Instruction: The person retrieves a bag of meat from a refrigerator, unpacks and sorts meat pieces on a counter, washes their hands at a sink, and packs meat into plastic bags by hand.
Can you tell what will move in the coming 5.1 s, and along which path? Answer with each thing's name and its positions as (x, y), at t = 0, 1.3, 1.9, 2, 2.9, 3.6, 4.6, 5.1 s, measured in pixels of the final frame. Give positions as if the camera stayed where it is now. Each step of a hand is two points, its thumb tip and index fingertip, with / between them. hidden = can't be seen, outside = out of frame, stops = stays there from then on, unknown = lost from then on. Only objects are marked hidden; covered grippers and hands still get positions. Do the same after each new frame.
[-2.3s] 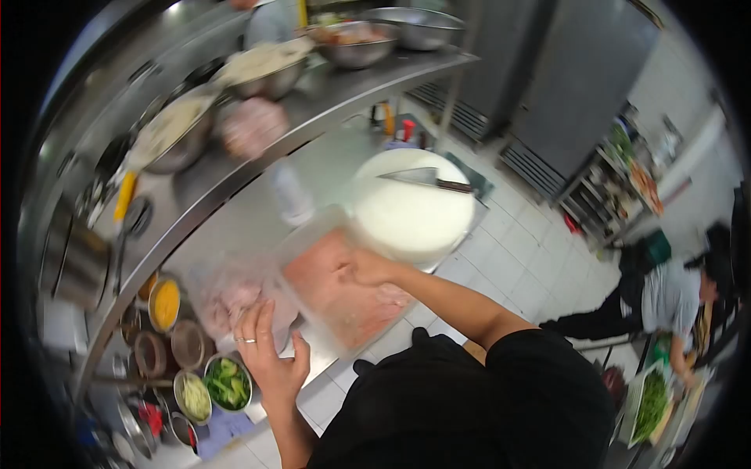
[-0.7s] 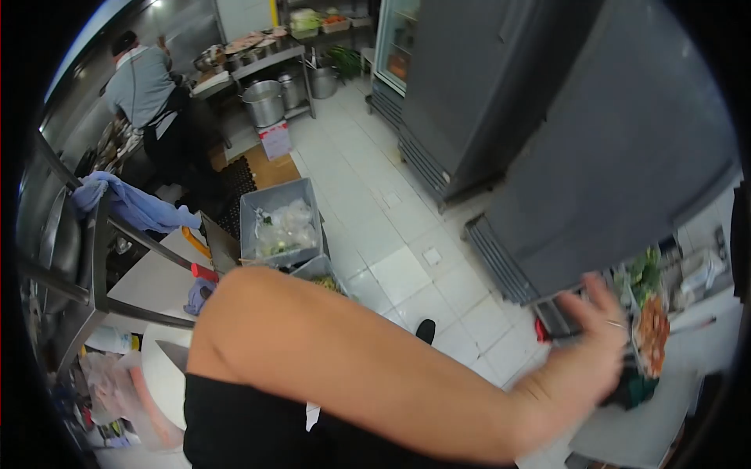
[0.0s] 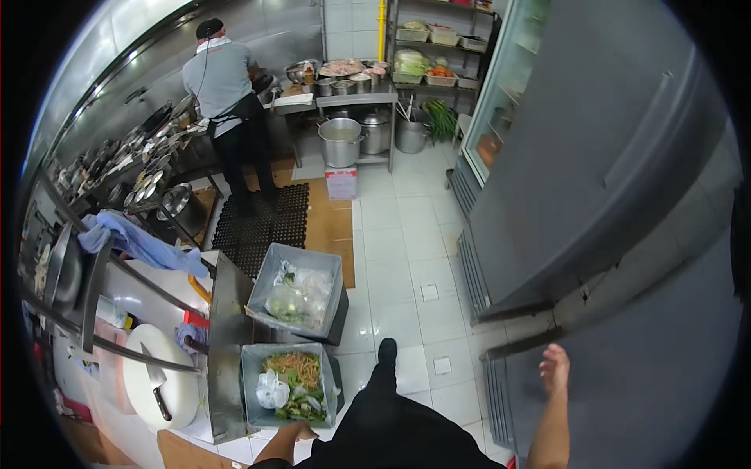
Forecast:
large wrapped raw chicken portion: (343, 69) (343, 69) (343, 69) (343, 69) (347, 62) (362, 42) (351, 54) (350, 50)

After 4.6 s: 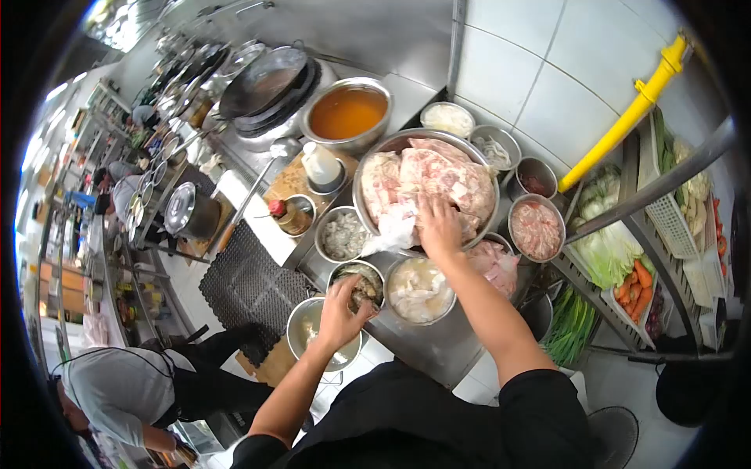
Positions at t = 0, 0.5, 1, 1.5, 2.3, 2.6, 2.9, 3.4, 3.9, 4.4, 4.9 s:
large wrapped raw chicken portion: (452, 193) (405, 236) hidden hidden hidden hidden hidden hidden hidden hidden hidden
small white-wrapped meat parcel: (397, 225) (368, 252) hidden hidden hidden hidden hidden hidden hidden hidden hidden
left hand: (366, 302)/(358, 275) (299, 446)/(292, 440) outside unknown
right hand: (424, 217)/(424, 188) (377, 277)/(372, 259) (242, 392)/(231, 384) (197, 410)/(195, 404) (178, 464)/(176, 462) outside outside outside outside outside outside

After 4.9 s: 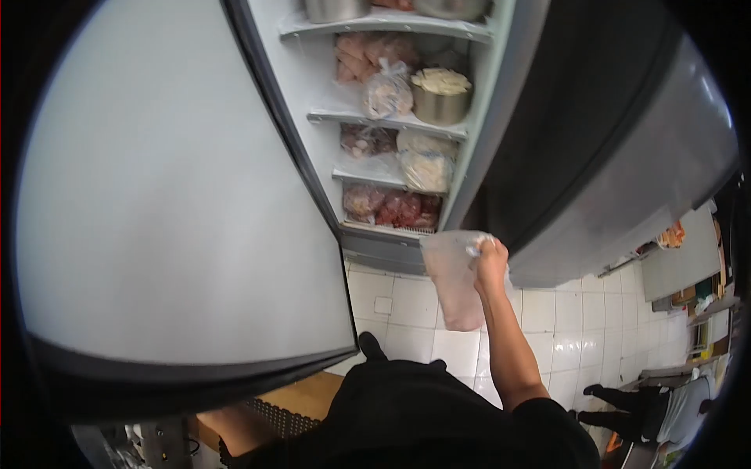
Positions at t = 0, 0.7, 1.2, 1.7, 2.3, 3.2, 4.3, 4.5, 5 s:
large clear plastic bag of meat pieces: (458, 281) (588, 412) outside hidden outside hidden hidden hidden hidden
left hand: (153, 345)/(145, 330) (614, 327)/(627, 305) (602, 347)/(610, 344) (613, 414)/(615, 414) outside unknown
right hand: (483, 239)/(478, 240) (603, 414)/(599, 411) outside unknown

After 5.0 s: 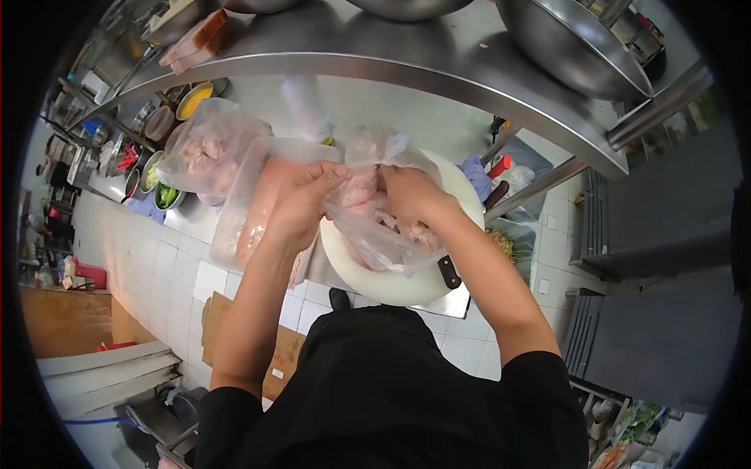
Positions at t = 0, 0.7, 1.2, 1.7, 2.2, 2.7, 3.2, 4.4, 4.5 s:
large clear plastic bag of meat pieces: (381, 211) (383, 208) (382, 211) (385, 210) (393, 218) (393, 213) (369, 226) stops
small knotted clear bag of meat: hidden hidden hidden hidden hidden (409, 191) (414, 215) (379, 213) (379, 216)
left hand: (341, 165)/(348, 172) (339, 164)/(345, 168) (350, 183)/(353, 189) (343, 153)/(346, 157) (371, 156)/(375, 158) (381, 171)/(384, 174) (413, 240)/(414, 165) (372, 207)/(367, 202) (374, 206)/(368, 204)
right hand: (390, 200)/(381, 175) (350, 205)/(347, 182) (407, 222)/(403, 200) (363, 200)/(370, 185) (391, 206)/(370, 175) (427, 197)/(422, 175) (425, 224)/(417, 192) (383, 175)/(380, 158) (391, 175)/(392, 156)

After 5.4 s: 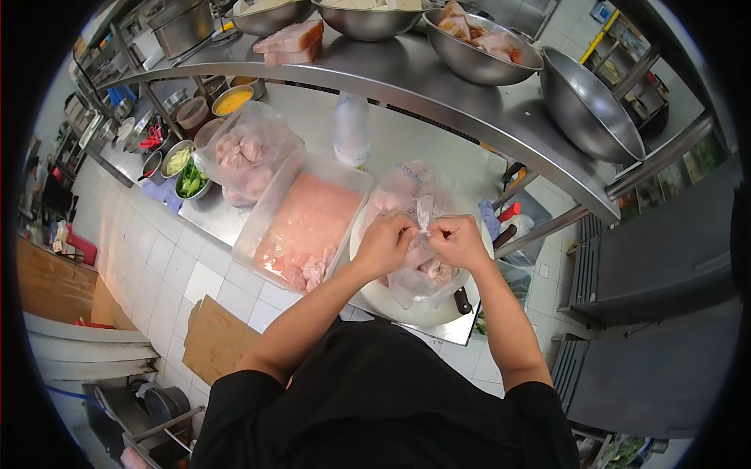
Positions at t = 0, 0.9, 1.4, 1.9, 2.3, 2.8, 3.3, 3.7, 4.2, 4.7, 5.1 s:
left hand: (414, 229)/(411, 229) (417, 227)/(418, 230) (417, 230)/(419, 230) (420, 226)/(427, 216) (410, 225)/(412, 222) (422, 234)/(428, 228) (419, 229)/(423, 223) (421, 229)/(420, 226) (415, 227)/(417, 218) (422, 227)/(423, 225) (421, 226)/(425, 218)

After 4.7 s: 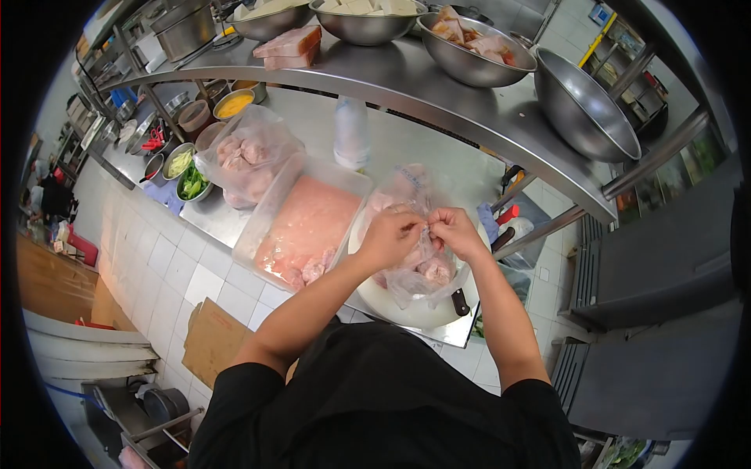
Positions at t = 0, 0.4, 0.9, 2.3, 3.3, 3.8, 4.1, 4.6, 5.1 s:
small knotted clear bag of meat: (420, 249) (421, 248) (416, 244) (418, 243) (410, 239) (419, 225) (420, 236) (436, 222) (442, 237)
left hand: (418, 228)/(420, 226) (417, 227)/(421, 219) (408, 219)/(410, 220) (413, 225)/(415, 219) (422, 212)/(423, 210) (453, 170)/(446, 170) (450, 184)/(443, 197) (407, 199)/(422, 214) (436, 244)/(434, 215)
right hand: (430, 226)/(431, 227) (428, 225)/(427, 228) (435, 225)/(434, 226) (426, 224)/(427, 214) (429, 226)/(427, 213) (446, 208)/(442, 177) (434, 218)/(437, 216) (480, 189)/(465, 191) (490, 225)/(479, 216)

